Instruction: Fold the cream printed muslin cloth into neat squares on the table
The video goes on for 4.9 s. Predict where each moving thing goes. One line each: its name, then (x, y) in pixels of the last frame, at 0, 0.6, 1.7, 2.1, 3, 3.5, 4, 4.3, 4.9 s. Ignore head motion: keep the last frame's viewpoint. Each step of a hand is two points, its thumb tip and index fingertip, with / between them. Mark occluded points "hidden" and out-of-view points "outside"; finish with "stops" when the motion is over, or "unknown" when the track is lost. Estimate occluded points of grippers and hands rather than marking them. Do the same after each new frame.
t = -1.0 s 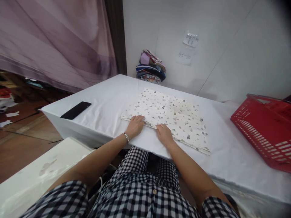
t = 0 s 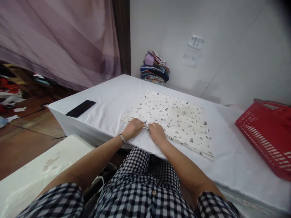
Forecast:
left hand: (143, 127)/(145, 127) (140, 126)/(144, 126) (131, 125)/(135, 122) (130, 123)/(132, 124) (127, 125)/(129, 126) (126, 125)/(128, 126) (125, 126)/(127, 126) (123, 125)/(124, 124) (119, 124)/(118, 123)
right hand: (151, 128)/(149, 126) (148, 128)/(147, 127) (147, 127)/(146, 126) (146, 127)/(144, 123) (144, 129)/(142, 126) (143, 130)/(140, 126) (135, 128)/(133, 125) (129, 126)/(128, 125) (123, 123)/(123, 124)

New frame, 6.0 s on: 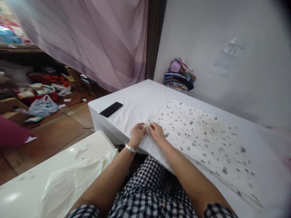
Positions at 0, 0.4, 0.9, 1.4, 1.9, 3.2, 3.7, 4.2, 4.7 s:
left hand: (147, 127)/(145, 124) (146, 127)/(145, 124) (144, 126)/(144, 124) (144, 126)/(143, 124) (144, 125)/(143, 124) (142, 128)/(143, 128) (146, 131)/(149, 129) (155, 138)/(158, 137) (160, 138)/(160, 138)
right hand: (150, 127)/(148, 127) (147, 128)/(146, 128) (150, 125)/(150, 129) (145, 129)/(146, 129) (149, 126)/(149, 129) (166, 144)/(162, 142) (184, 155)/(179, 150) (183, 154)/(180, 150) (176, 146)/(174, 146)

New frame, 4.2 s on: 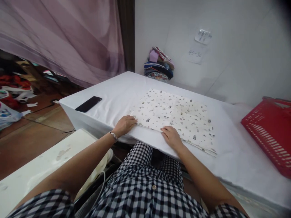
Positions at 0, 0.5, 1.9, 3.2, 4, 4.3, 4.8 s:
left hand: (137, 124)/(139, 123) (141, 123)/(142, 123) (140, 122)/(142, 123) (141, 123)/(141, 125) (143, 126)/(143, 125) (143, 123)/(143, 125) (141, 122)/(143, 122)
right hand: (163, 133)/(161, 130) (156, 128)/(155, 128) (158, 128)/(153, 125) (158, 129)/(154, 128) (156, 130)/(154, 129) (154, 130)/(155, 128) (156, 128)/(156, 129)

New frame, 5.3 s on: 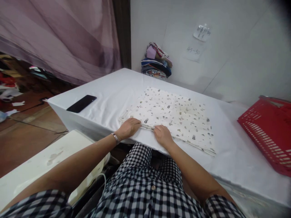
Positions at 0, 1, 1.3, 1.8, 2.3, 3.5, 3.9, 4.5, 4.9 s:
cream printed muslin cloth: (172, 114) (171, 114) (171, 114) (171, 114) (171, 114) (169, 112) stops
left hand: (140, 126)/(141, 127) (147, 129)/(149, 127) (147, 128)/(148, 129) (147, 128)/(147, 130) (147, 129)/(148, 130) (145, 128)/(149, 127) (146, 126)/(149, 125) stops
right hand: (154, 131)/(154, 132) (154, 131)/(154, 131) (154, 131)/(153, 129) (153, 123)/(152, 124) (152, 121)/(152, 123) (208, 153)/(204, 148) (214, 154)/(209, 147) (219, 149)/(215, 152) (213, 146)/(217, 151)

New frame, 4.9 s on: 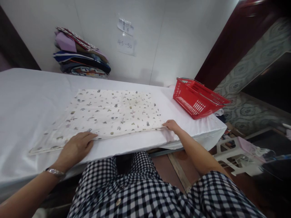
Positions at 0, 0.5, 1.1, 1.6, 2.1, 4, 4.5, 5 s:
cream printed muslin cloth: (113, 112) (113, 112) (116, 115) (117, 116) (121, 115) (140, 113) (139, 113) (144, 115)
left hand: (92, 140)/(96, 136) (92, 140)/(96, 137) (101, 144)/(107, 140) (78, 149)/(89, 144) (52, 157)/(58, 155) (154, 117)/(154, 117) (130, 114)/(130, 111) (134, 121)/(135, 120)
right hand: (163, 125)/(165, 127) (162, 128)/(166, 131) (170, 128)/(171, 128) (164, 127)/(161, 123) (134, 128)/(133, 122) (150, 113)/(145, 116) (153, 111)/(150, 109) (160, 114)/(158, 114)

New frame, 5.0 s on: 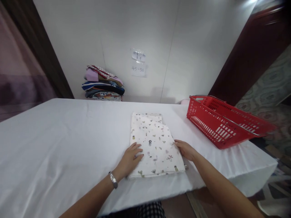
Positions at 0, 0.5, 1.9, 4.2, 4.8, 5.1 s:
cream printed muslin cloth: (154, 144) (152, 144) (152, 144) (119, 144) (132, 146) (133, 147)
left hand: (141, 153)/(143, 151) (137, 145)/(139, 144) (136, 146)/(139, 144) (108, 186)/(112, 173) (87, 177)/(93, 166) (102, 171)/(105, 166)

